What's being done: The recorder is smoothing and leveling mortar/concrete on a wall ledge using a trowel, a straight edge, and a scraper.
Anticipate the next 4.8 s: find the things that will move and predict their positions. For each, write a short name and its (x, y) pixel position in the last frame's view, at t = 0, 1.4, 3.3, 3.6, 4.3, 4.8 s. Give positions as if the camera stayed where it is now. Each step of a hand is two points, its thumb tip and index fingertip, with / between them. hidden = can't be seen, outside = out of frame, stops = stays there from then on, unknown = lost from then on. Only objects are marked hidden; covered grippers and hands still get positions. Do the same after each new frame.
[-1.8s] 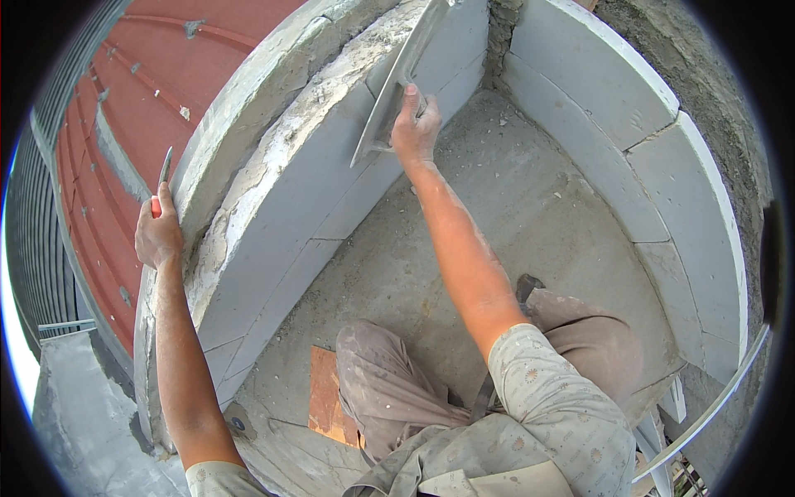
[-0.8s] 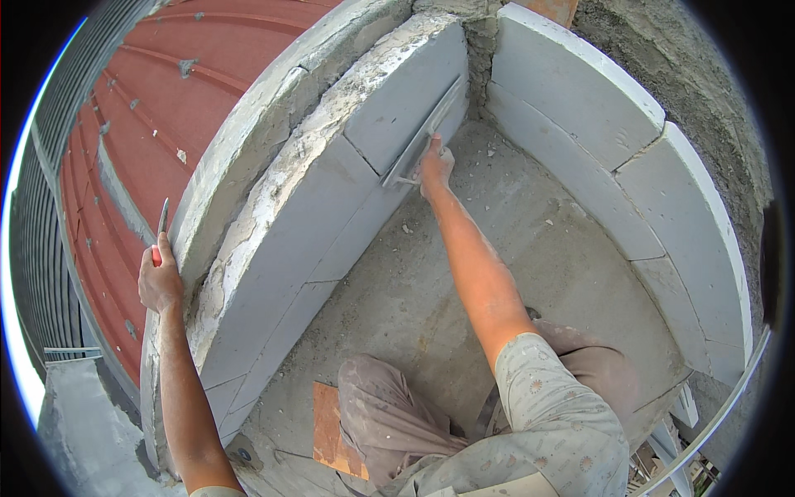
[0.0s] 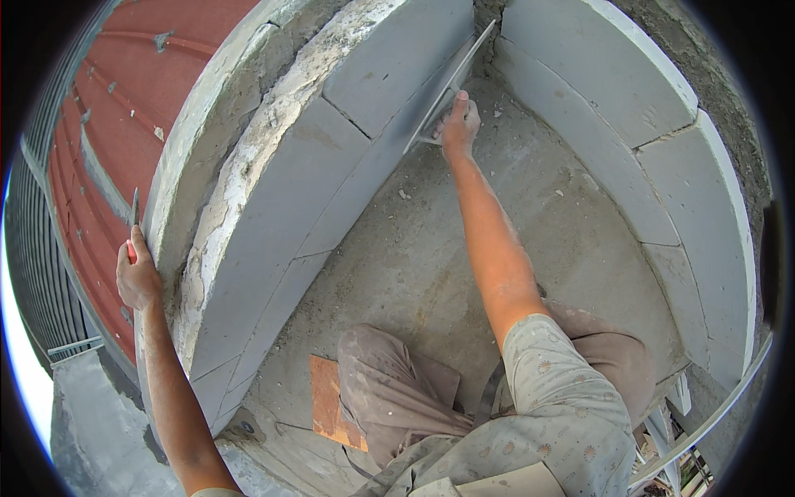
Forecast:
rectangular metal finishing trowel: (448, 87) (447, 92) (456, 193) stops
orange-handled scraper: (133, 235) (133, 238) (134, 228) (256, 234) (551, 17) outside
left hand: (136, 229)/(127, 242) (135, 227)/(131, 240) (136, 226)/(147, 237) (220, 221)/(256, 209) (293, 4)/outside (307, 14)/(258, 2)

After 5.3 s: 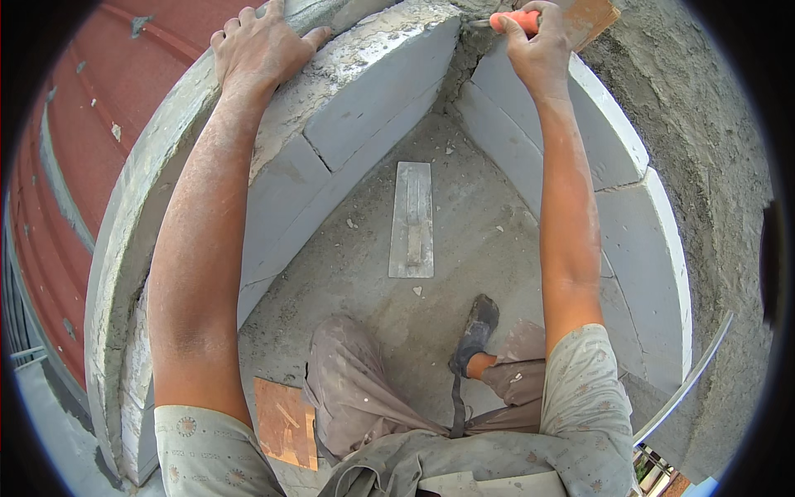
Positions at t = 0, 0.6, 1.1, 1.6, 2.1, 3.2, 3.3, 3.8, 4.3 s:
orange-handled scraper: (506, 22) (498, 60) (495, 65) (515, 49) (493, 53) (484, 61) (484, 66) (469, 84) (502, 55)
right hand: (507, 22)/(528, 12) (502, 57)/(528, 52) (494, 58)/(519, 55) (495, 47)/(522, 48) (485, 49)/(507, 46) (473, 59)/(489, 51) (480, 59)/(497, 51) (470, 76)/(488, 70) (493, 55)/(513, 50)

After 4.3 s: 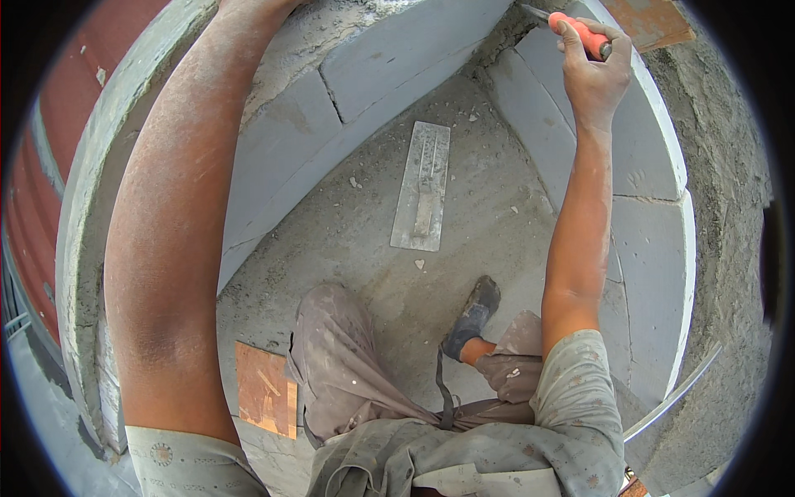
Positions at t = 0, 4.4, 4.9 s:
orange-handled scraper: (565, 26) (507, 85) (507, 74)
right hand: (557, 23)/(579, 25) (504, 97)/(506, 85) (507, 82)/(512, 72)

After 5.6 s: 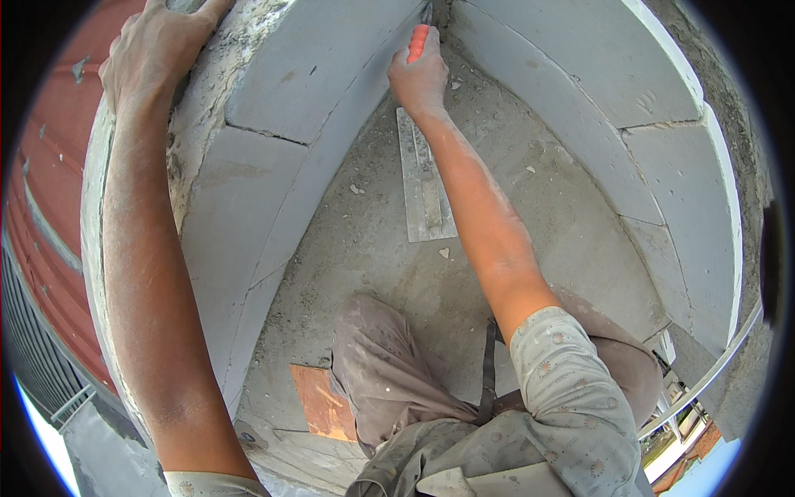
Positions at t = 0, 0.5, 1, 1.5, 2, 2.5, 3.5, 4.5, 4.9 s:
orange-handled scraper: (421, 34) (419, 34) (410, 43) (413, 26) outside outside (416, 42) (417, 45) (420, 63)
right hand: (406, 47)/(420, 35) (409, 49)/(417, 41) (403, 57)/(409, 45) (407, 41)/(418, 27) (398, 25)/(416, 4) (406, 5)/outside (410, 50)/(431, 27) (404, 65)/(424, 42) (408, 74)/(428, 55)

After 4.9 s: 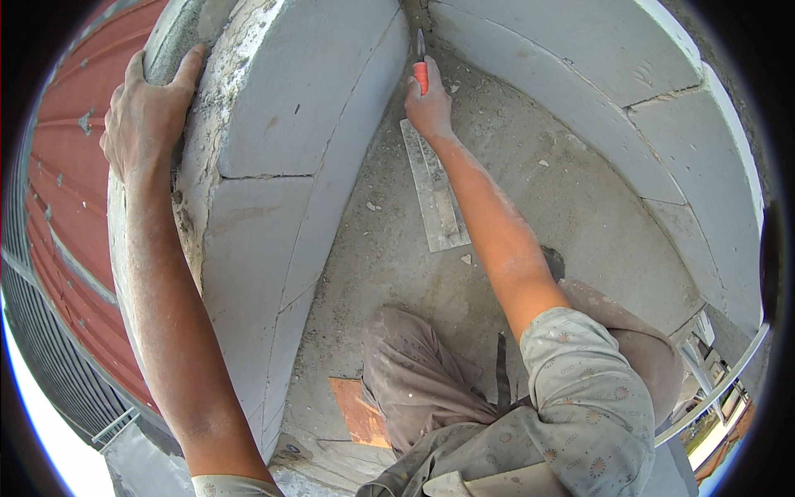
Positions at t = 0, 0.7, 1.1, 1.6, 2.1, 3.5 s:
orange-handled scraper: (420, 67) (418, 69) (417, 65) (423, 58) (423, 69) (435, 60)
left hand: (198, 53)/(134, 57) (198, 53)/(135, 58) (198, 52)/(136, 55) (200, 53)/(138, 54) (204, 52)/(142, 53) (186, 40)/(129, 53)
right hand: (411, 81)/(427, 58) (408, 82)/(414, 69) (412, 78)/(417, 67) (418, 70)/(424, 59) (422, 83)/(435, 59) (423, 80)/(432, 62)

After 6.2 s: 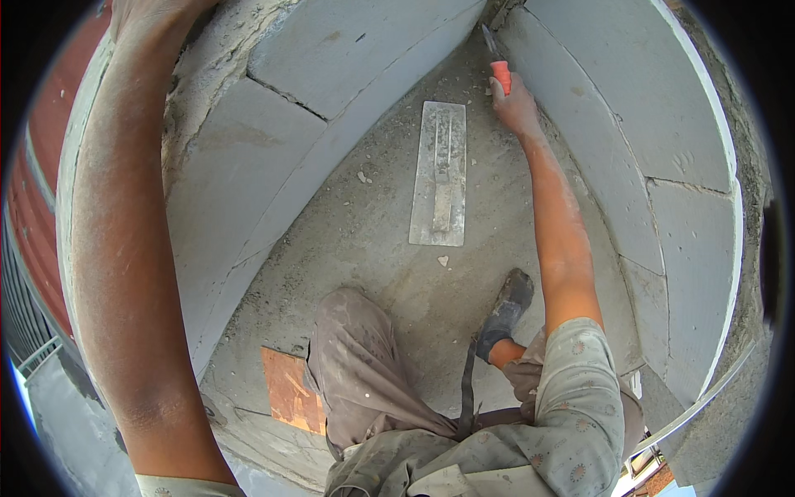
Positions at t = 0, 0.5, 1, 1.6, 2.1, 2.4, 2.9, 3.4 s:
rectangular metal finishing trowel: (441, 173) (441, 173) (441, 173) (441, 173) (441, 173) (441, 173) (436, 180) (517, 109)
orange-handled scraper: (499, 66) (491, 62) (484, 67) (493, 53) (486, 70) (500, 90) (526, 188) (526, 188)
right hand: (493, 81)/(507, 80) (487, 82)/(501, 82) (487, 77)/(499, 85) (492, 65)/(498, 60) (486, 75)/(485, 69) (505, 97)/(508, 89) (423, 189)/(434, 187) (498, 136)/(508, 133)

